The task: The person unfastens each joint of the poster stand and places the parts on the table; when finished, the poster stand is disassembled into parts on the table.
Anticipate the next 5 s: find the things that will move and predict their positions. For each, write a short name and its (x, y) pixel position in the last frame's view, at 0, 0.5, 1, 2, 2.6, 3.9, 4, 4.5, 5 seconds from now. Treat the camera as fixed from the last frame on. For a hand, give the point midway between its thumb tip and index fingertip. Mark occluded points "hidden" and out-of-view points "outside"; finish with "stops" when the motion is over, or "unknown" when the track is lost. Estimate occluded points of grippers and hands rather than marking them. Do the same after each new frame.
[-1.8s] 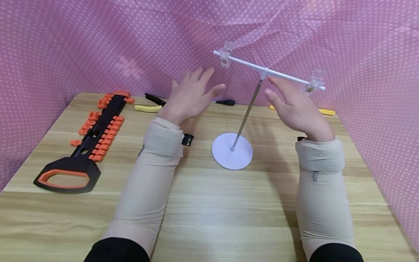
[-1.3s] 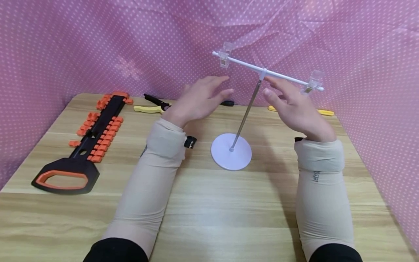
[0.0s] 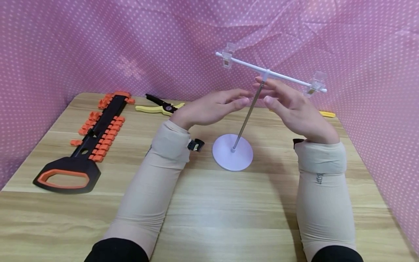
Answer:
left hand: (248, 98) (252, 101) (253, 101) (252, 115) (250, 120) (248, 123) stops

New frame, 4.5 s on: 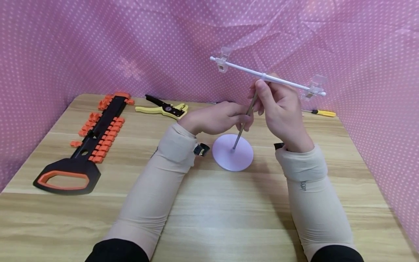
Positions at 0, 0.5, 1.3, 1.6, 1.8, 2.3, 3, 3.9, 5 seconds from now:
white crossbar with two clear clips: (264, 76) (263, 76) (263, 75) (264, 75) (263, 75) (264, 73) (265, 74) (268, 72) (291, 65)
right hand: (250, 87) (250, 87) (249, 86) (249, 85) (249, 85) (250, 84) (250, 84) (253, 81) (273, 72)

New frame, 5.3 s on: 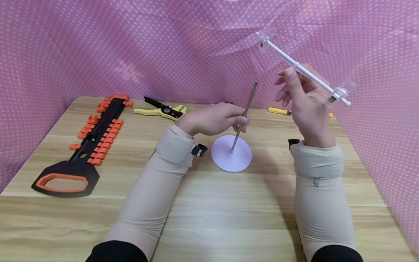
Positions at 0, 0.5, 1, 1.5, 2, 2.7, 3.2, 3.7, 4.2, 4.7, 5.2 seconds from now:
white crossbar with two clear clips: (297, 65) (303, 65) (303, 70) (294, 80) (279, 95) (268, 107) (263, 114) (258, 121) (254, 127) (253, 129) (252, 131)
right hand: (279, 73) (284, 71) (285, 77) (280, 86) (269, 102) (261, 112) (257, 119) (254, 125) (251, 129) stops

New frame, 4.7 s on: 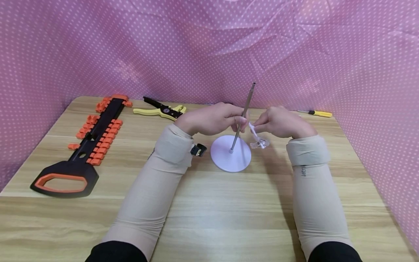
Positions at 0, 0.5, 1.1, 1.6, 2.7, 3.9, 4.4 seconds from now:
white crossbar with two clear clips: (253, 129) (251, 130) (251, 132) (249, 134) (246, 140) stops
right hand: (249, 131) (248, 131) (249, 133) (247, 138) (251, 142) (244, 129) (244, 93)

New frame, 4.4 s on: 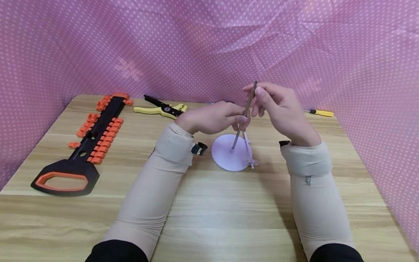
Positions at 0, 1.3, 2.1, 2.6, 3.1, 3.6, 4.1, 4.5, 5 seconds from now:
thin metal rod: (245, 115) (244, 115) (245, 114) (245, 113) (245, 114) (246, 112) (263, 103) stops
left hand: (244, 124) (233, 139) (226, 148) stops
right hand: (246, 92) (243, 98) (243, 98) (243, 99) (242, 102) (244, 102) (261, 87) stops

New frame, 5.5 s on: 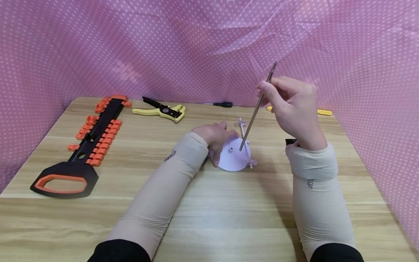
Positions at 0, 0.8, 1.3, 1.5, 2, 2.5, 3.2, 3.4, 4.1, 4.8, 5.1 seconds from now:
thin metal rod: (258, 106) (260, 108) (260, 110) (260, 111) (262, 114) (263, 119) (266, 126) (266, 131) (264, 141) (263, 146) (264, 148)
right hand: (256, 87) (257, 87) (256, 88) (256, 88) (257, 90) (258, 94) (261, 101) (260, 105) (256, 118) (255, 121) (254, 124)

